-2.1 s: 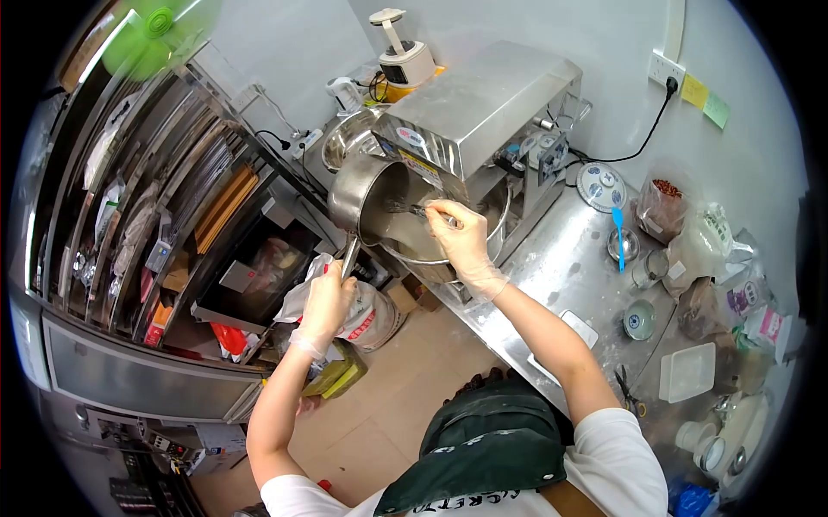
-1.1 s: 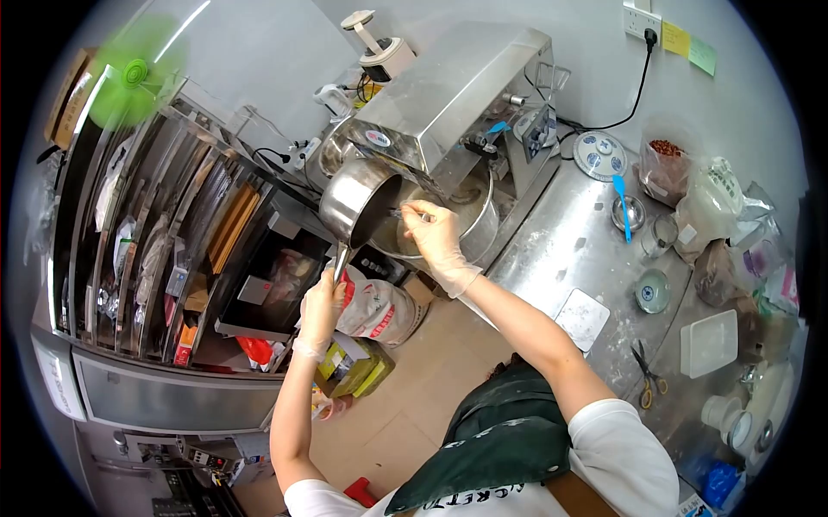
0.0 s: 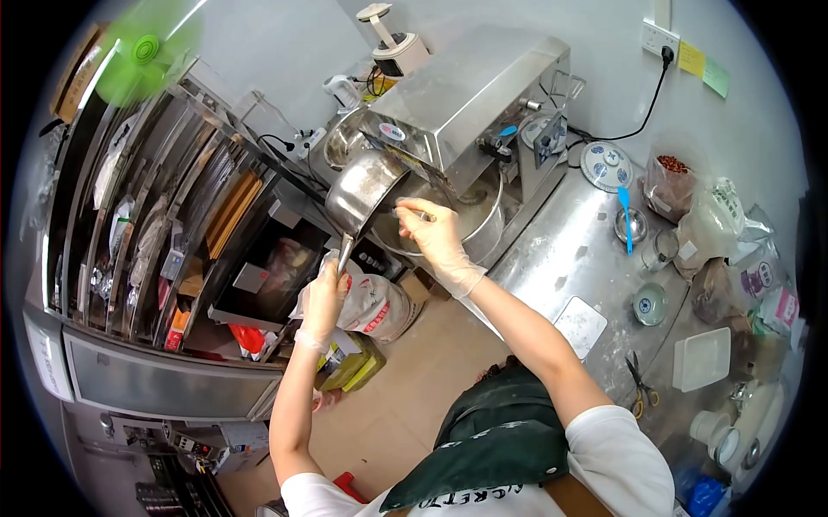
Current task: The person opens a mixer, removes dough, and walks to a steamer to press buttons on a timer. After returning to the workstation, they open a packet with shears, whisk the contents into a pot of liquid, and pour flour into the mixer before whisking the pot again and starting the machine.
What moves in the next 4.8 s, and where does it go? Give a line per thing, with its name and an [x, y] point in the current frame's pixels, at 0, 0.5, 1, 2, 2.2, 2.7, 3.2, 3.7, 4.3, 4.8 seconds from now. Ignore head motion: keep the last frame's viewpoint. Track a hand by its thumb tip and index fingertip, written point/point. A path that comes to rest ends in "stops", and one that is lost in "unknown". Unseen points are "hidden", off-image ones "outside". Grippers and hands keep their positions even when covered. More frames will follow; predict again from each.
steel saucepan with long handle: [366, 195] [367, 193] [369, 195] [374, 198] [375, 198] [376, 198] [346, 213] [438, 266] [584, 247] [592, 238]
small metal whisk: [404, 213] [425, 207] [422, 194] [432, 201] [443, 212] [437, 212] [447, 207] [494, 284] [597, 243] [597, 243]
left hand: [346, 276]/[337, 264] [346, 276]/[337, 264] [348, 276]/[340, 263] [352, 277]/[346, 267] [355, 276]/[347, 261] [352, 276]/[345, 263] [348, 289]/[347, 286] [402, 363]/[414, 356] [567, 293]/[565, 300] [486, 334]/[487, 334]
right hand: [404, 211]/[403, 205] [422, 201]/[422, 200] [412, 196]/[412, 194] [424, 199]/[421, 198] [438, 212]/[436, 212] [432, 217]/[433, 211] [442, 221]/[442, 211] [506, 318]/[505, 264] [677, 317]/[673, 306] [601, 83]/[597, 91]

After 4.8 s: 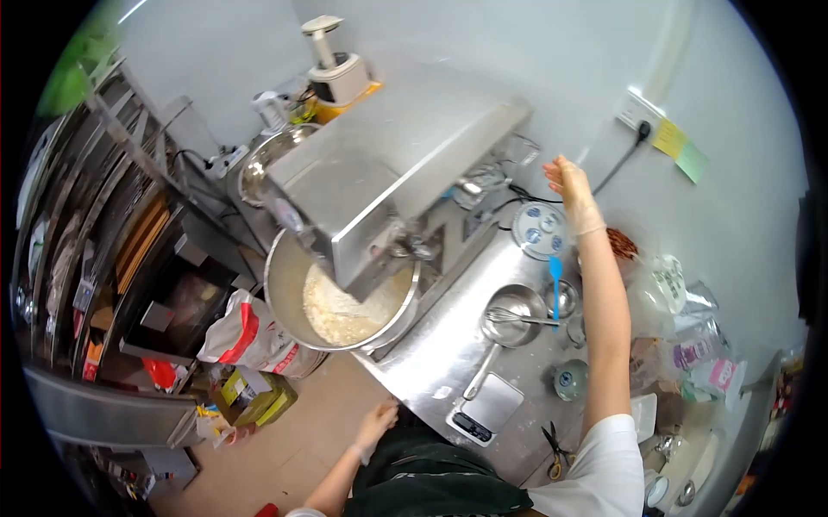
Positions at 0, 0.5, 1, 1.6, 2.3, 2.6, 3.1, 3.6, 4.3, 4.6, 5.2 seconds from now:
wire mixer bowl guard: [519, 154] [441, 25] [261, 268] [318, 290] [348, 301] stops
left hand: [394, 410]/[396, 407] [233, 358]/[239, 359] [185, 261]/[206, 239] [273, 296]/[262, 268] [398, 153]/[389, 106] [402, 149]/[388, 109] [393, 149]/[388, 112] [387, 147]/[381, 115] [389, 147]/[385, 116] [384, 146]/[378, 117] [382, 135]/[371, 109]
right hand: [559, 153]/[550, 159] [557, 33]/[548, 42] [361, 327]/[349, 324] [420, 247]/[419, 259] [471, 247]/[488, 236] [469, 244]/[487, 233] [472, 241]/[487, 231] [479, 242]/[489, 231] [480, 243]/[490, 231] [478, 251]/[486, 241] [482, 245]/[481, 238]

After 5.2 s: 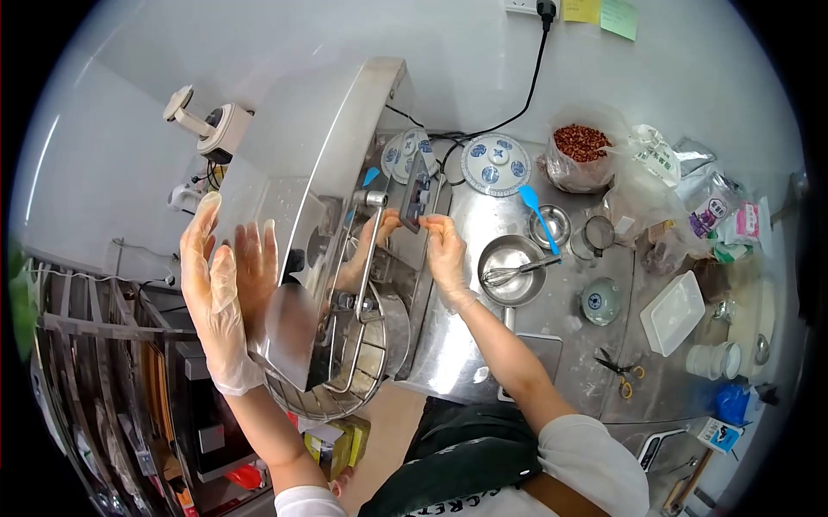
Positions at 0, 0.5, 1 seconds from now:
right hand: [435, 229]/[430, 221] [424, 254]/[425, 234] [429, 375]/[419, 369]

